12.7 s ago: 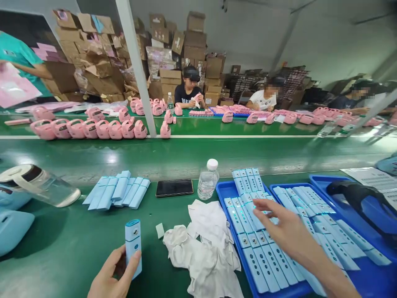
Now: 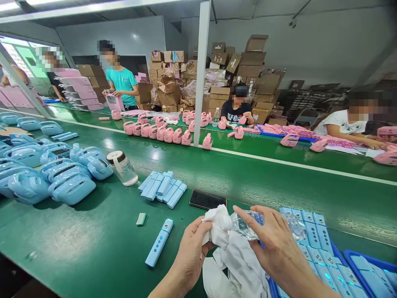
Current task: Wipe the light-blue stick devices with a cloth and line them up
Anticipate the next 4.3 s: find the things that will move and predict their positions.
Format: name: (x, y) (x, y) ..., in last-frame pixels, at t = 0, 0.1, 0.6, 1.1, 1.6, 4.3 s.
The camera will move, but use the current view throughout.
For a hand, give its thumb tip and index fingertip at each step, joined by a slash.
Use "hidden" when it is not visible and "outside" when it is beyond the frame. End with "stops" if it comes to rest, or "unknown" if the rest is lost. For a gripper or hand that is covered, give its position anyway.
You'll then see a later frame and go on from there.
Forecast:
light-blue stick device: (159, 243) (159, 243) (159, 243) (159, 243) (166, 239) (187, 193)
white wiping cloth: (218, 227) (221, 228) (213, 228) (224, 255) (221, 238) (241, 245)
clear plastic bottle with white cap: (261, 224) (261, 227) (257, 205) (251, 206) stops
left hand: (212, 220)/(218, 218) (215, 221)/(221, 218) (207, 224)/(204, 219) unknown
right hand: (260, 231)/(236, 210) (255, 232)/(238, 209) (249, 202)/(260, 188) (229, 254)/(229, 243) (215, 236)/(217, 228) (240, 238)/(233, 230)

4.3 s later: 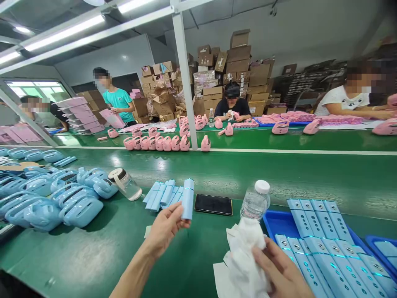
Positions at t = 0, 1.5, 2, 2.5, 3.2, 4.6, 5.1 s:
light-blue stick device: hidden hidden (297, 277) (269, 273) (255, 257) (252, 246) (200, 211)
white wiping cloth: (248, 247) outside outside (297, 255) (266, 286) hidden hidden
right hand: (245, 240)/(240, 231) outside unknown

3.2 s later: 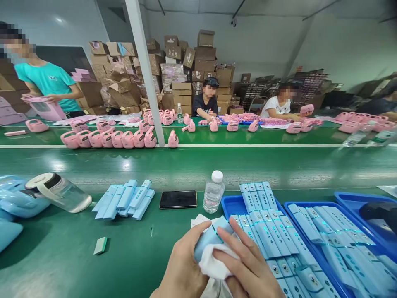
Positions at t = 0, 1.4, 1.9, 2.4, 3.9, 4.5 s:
light-blue stick device: (211, 240) (207, 231) (162, 209) (102, 199) hidden hidden
white wiping cloth: (217, 262) hidden hidden hidden (164, 218) (162, 218)
left hand: (216, 252)/(217, 225) (205, 237)/(206, 221) (164, 209)/(163, 207) (109, 192)/(105, 193) (136, 185)/(134, 187) (135, 186)/(133, 186)

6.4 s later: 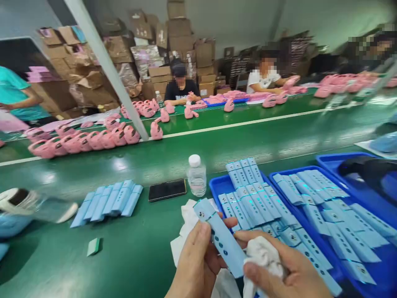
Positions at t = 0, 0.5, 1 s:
light-blue stick device: (220, 237) (204, 239) (203, 238)
white wiping cloth: (264, 261) (245, 227) (227, 240)
left hand: (209, 220)/(223, 216) (193, 221)/(204, 219) (209, 233)/(210, 219)
right hand: (243, 259)/(237, 234) (258, 220)/(253, 203) (225, 247)/(220, 234)

